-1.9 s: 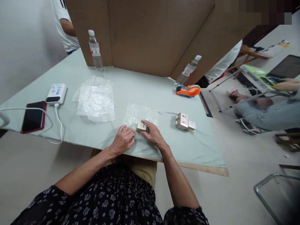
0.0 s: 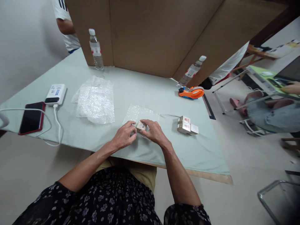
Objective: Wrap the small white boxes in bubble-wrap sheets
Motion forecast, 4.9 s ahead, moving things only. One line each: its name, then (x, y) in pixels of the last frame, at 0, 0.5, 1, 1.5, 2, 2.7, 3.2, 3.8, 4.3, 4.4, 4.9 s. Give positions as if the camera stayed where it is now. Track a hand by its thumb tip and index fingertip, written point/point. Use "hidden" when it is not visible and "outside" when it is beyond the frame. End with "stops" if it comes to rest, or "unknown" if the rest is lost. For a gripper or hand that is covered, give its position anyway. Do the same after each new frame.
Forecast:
clear bubble-wrap sheet: (141, 120) (142, 119) (142, 122) (141, 122) (142, 122) (144, 122) (145, 121) (148, 126) (144, 122) stops
left hand: (134, 134)/(136, 134) (137, 126)/(138, 127) (139, 126)/(139, 127) (139, 127)/(138, 128) (130, 125)/(130, 122) (133, 126)/(131, 127) (138, 130)/(139, 132) (138, 132)/(142, 130) (139, 130)/(141, 131) (139, 131)/(141, 132) (141, 130)/(142, 121)
right hand: (141, 129)/(139, 121) (144, 131)/(144, 128) (145, 128)/(144, 129) (141, 132)/(139, 131) (137, 132)/(138, 130) (138, 132)/(138, 131) (146, 135)/(140, 133) (150, 133)/(159, 126) (145, 127)/(149, 120) (144, 127)/(147, 121) (141, 133)/(139, 119)

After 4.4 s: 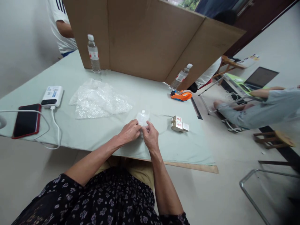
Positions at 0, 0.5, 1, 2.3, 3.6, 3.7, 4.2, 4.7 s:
clear bubble-wrap sheet: (142, 122) (142, 122) (142, 124) (140, 129) (138, 131) stops
left hand: (138, 130)/(140, 131) (140, 130)/(140, 121) (140, 130)/(143, 122) (139, 129)/(137, 119) (138, 133)/(139, 122) (139, 132)/(139, 122) (139, 127)/(139, 125) (138, 131)/(139, 125)
right hand: (143, 127)/(145, 120) (140, 132)/(138, 119) (146, 126)/(145, 120) (143, 126)/(141, 126) (143, 120)/(142, 121) (143, 120)/(142, 122) (141, 128)/(138, 128) (140, 130)/(136, 128)

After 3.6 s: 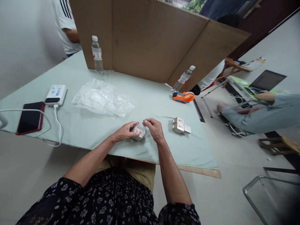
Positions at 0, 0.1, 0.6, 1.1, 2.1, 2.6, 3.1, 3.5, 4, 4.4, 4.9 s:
small white box with red logo: (138, 133) (138, 133) (138, 132) (137, 131) (160, 117) (172, 110) stops
clear bubble-wrap sheet: (138, 131) (138, 131) (138, 131) (137, 131) (159, 117) (171, 110) stops
clear bubble-wrap sheet: (118, 103) (118, 103) (118, 103) (118, 103) (118, 103) (118, 103) (118, 103) (127, 110) (137, 124) (137, 122) (134, 128)
left hand: (139, 133)/(139, 123) (139, 133)/(139, 123) (139, 127)/(139, 125) (138, 131)/(139, 125) (152, 121)/(146, 114) (144, 133)/(149, 127) (144, 136)/(147, 134) (121, 118)/(119, 119) (125, 125)/(122, 112) (124, 123)/(119, 113) (121, 126)/(121, 116)
right hand: (144, 121)/(143, 122) (144, 121)/(143, 122) (142, 129)/(139, 128) (141, 131)/(137, 128) (157, 121)/(160, 112) (168, 113)/(171, 108) (134, 116)/(130, 109) (136, 124)/(133, 125) (160, 136)/(160, 135) (177, 127)/(185, 128) (175, 131)/(182, 131)

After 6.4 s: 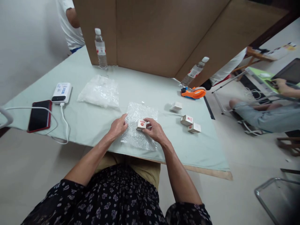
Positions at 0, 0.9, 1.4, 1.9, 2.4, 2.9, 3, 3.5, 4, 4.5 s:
small white box with red logo: (142, 125) (142, 126) (142, 124) (143, 129) (141, 130) (140, 130) (140, 130) (142, 129) (144, 131) (144, 132)
clear bubble-wrap sheet: (140, 126) (142, 121) (143, 116) (145, 121) (144, 119) (142, 118) (143, 118) (149, 119) (149, 124) (147, 122)
left hand: (126, 124)/(127, 114) (133, 133)/(136, 133) (143, 121)/(140, 123) (142, 126)/(138, 126) (131, 123)/(131, 120) (129, 126)/(124, 124) (130, 125)/(128, 125) (140, 128)/(143, 128) (144, 128)/(144, 127) (144, 129)/(143, 129)
right hand: (144, 130)/(143, 120) (146, 137)/(144, 137) (146, 121)/(146, 122) (155, 124)/(153, 125) (140, 130)/(139, 127) (139, 130)/(139, 127) (139, 130)/(139, 127) (146, 131)/(142, 128) (156, 133)/(160, 130) (151, 128)/(155, 133)

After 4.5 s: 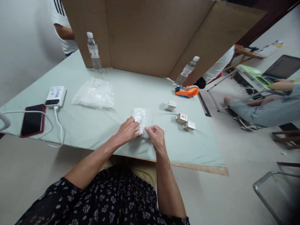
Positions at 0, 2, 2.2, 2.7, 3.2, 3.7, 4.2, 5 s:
clear bubble-wrap sheet: (142, 122) (139, 122) (139, 123) (138, 127) (137, 131) stops
left hand: (138, 129)/(138, 129) (138, 129)/(141, 123) (138, 129)/(140, 124) (136, 128)/(136, 118) (133, 133)/(135, 125) (135, 131)/(135, 128) (136, 129)/(136, 117) (136, 127)/(135, 127)
right hand: (146, 127)/(149, 132) (138, 115)/(142, 118) (138, 112)/(140, 116) (138, 124)/(136, 124) (140, 131)/(135, 127) (140, 127)/(136, 129) (140, 123)/(141, 129) (139, 130)/(136, 127)

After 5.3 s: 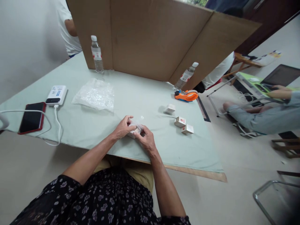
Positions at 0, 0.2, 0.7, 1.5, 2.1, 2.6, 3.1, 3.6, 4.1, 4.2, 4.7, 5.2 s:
small white box with red logo: (135, 132) (132, 133) (133, 131) (134, 131) (134, 131) (146, 113) (163, 108) stops
clear bubble-wrap sheet: (135, 131) (133, 132) (133, 130) (134, 131) (134, 130) (146, 113) (162, 108) stops
clear bubble-wrap sheet: (96, 96) (96, 96) (96, 96) (96, 96) (96, 96) (96, 96) (96, 96) (96, 96) (101, 99) (119, 115) (126, 126) (127, 125)
small white box with red logo: (188, 130) (188, 130) (188, 130) (188, 130) (188, 130) (188, 130) (188, 130) (188, 130) (188, 130) (188, 130) (188, 130) (190, 138)
left hand: (135, 127)/(134, 119) (134, 127)/(135, 126) (134, 133)/(135, 123) (135, 131)/(136, 125) (135, 131)/(137, 126) (146, 112)/(145, 108) (163, 105)/(161, 103) (137, 116)/(142, 107) (108, 105)/(112, 106) (118, 116)/(122, 117) (125, 142)/(130, 144) (123, 147)/(128, 144)
right hand: (134, 132)/(135, 126) (135, 131)/(136, 128) (138, 126)/(136, 128) (137, 126)/(134, 127) (132, 135)/(133, 127) (159, 138)/(158, 136) (159, 140)/(157, 138) (158, 139)/(156, 137) (157, 138)/(156, 136) (157, 137)/(156, 136) (190, 143)/(193, 139) (184, 138)/(191, 134)

